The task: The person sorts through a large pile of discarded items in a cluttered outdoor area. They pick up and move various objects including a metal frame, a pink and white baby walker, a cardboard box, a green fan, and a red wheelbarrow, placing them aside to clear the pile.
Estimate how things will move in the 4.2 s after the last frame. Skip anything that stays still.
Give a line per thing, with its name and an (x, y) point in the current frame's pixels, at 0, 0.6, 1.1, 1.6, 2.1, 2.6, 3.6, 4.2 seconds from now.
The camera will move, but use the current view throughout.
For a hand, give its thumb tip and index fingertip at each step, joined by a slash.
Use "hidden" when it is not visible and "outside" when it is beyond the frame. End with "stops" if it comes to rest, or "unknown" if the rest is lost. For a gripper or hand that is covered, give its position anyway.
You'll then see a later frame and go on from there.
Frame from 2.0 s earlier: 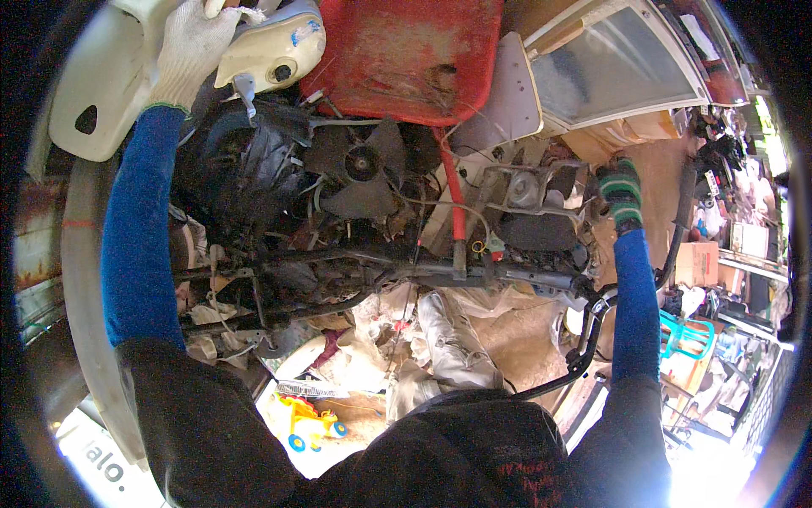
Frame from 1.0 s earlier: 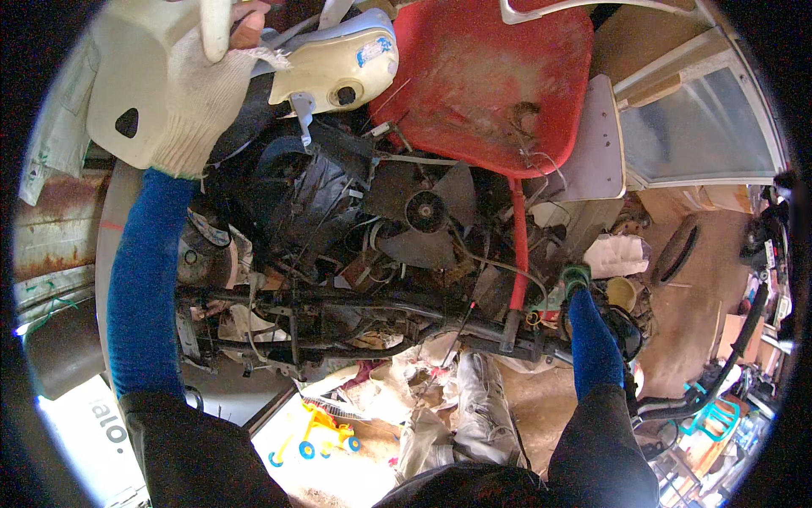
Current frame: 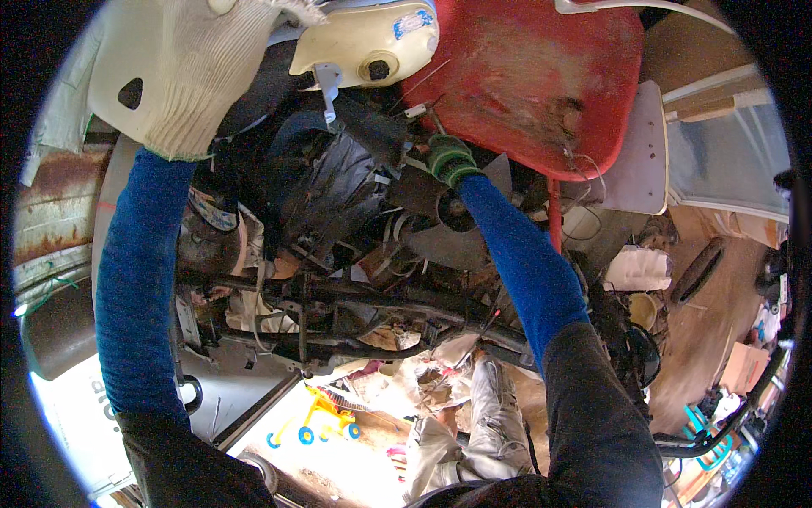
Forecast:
red wheelbarrow: (533, 86) (533, 86) (533, 86) (532, 93) (532, 93) (535, 83) (535, 58) (559, 74)
white tubular metal frame: (609, 6) (591, 7) (629, 4) (612, 7) (609, 4) (616, 6) hidden hidden
dark three-blade fan on metal bracket: (454, 207) (442, 209) (451, 234) stops
left hand: outside outside (314, 7)/(312, 7) outside outside/(309, 1) (318, 13)/(305, 5) (321, 22)/(308, 14) (321, 23)/(312, 14)
right hand: (411, 150)/(426, 151) (473, 163)/(470, 154) (503, 358)/(502, 364) (504, 337)/(515, 338) (521, 341)/(534, 342) (524, 346)/(543, 341) (524, 344)/(531, 345) (499, 357)/(512, 356)

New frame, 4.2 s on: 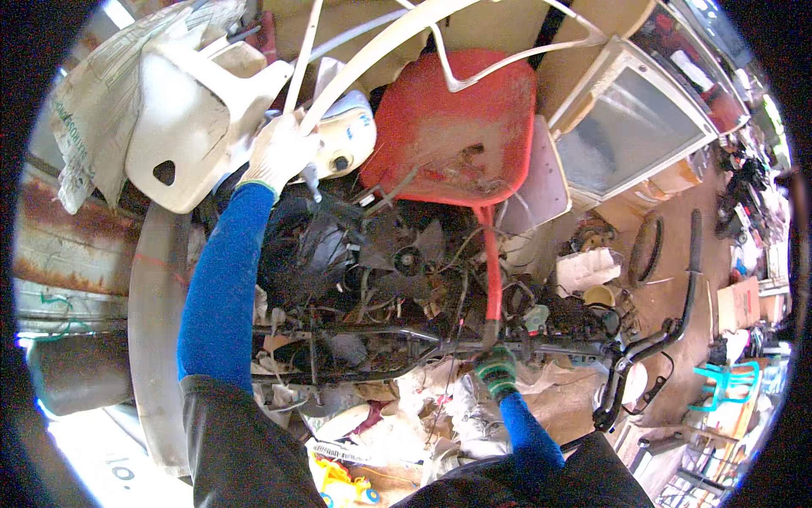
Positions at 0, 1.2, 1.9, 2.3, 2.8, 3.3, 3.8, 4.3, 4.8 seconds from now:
red wheelbarrow: (454, 140) (446, 140) (433, 144) (429, 146) (435, 144) (421, 160) (421, 155) (435, 144) (428, 142)
white tubular metal frame: (438, 25) (448, 71) (424, 34) stops
dark three-blade fan on metal bracket: (407, 259) (407, 259) (407, 259) (407, 259) (414, 255) (438, 241) stops
left hand: (316, 138)/(308, 132) (321, 130)/(311, 128) (374, 289)/(349, 283) (335, 282)/(317, 282) (409, 300)/(397, 307) (307, 270)/(320, 269) (321, 277)/(317, 292) (337, 281)/(331, 306) (352, 294)/(338, 303)
right hand: (475, 358)/(486, 356) (517, 329)/(527, 312) (523, 311)/(525, 317) (540, 312)/(540, 315) (542, 302)/(535, 313) (528, 325)/(532, 323) (534, 328)/(536, 316) (575, 307)/(575, 309) (585, 294)/(579, 307)

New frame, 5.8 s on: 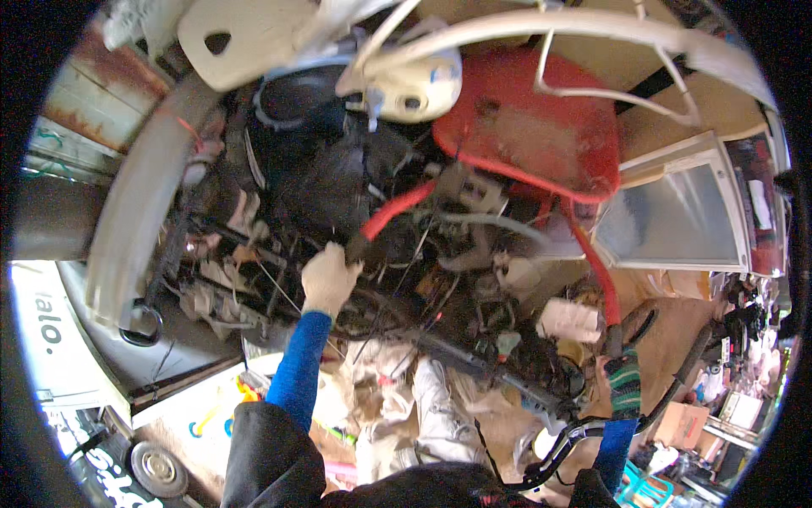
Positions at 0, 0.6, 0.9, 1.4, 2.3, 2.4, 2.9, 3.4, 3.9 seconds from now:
red wheelbarrow: (530, 133) (553, 134) (551, 133) (561, 136) (570, 121) (569, 121) (563, 117) (551, 118) (574, 115)
dark three-blade fan on metal bracket: (469, 218) (469, 218) (469, 218) (469, 218) (469, 218) (469, 218) (469, 218) (443, 224) (452, 244)
left hand: (359, 265)/(337, 261) (360, 279)/(335, 274) (367, 282)/(342, 275) (361, 295)/(331, 285) (352, 201)/(348, 222) (352, 205)/(350, 227) (370, 193)/(368, 214) (364, 206)/(365, 228) (380, 179)/(378, 203)
right hand: (597, 354)/(592, 359) (595, 373)/(590, 373) (570, 412)/(567, 412) (576, 424)/(575, 421) (669, 335)/(664, 336) (662, 343)/(659, 342) (508, 253)/(516, 236) (461, 217)/(464, 215) (465, 243)/(468, 238)

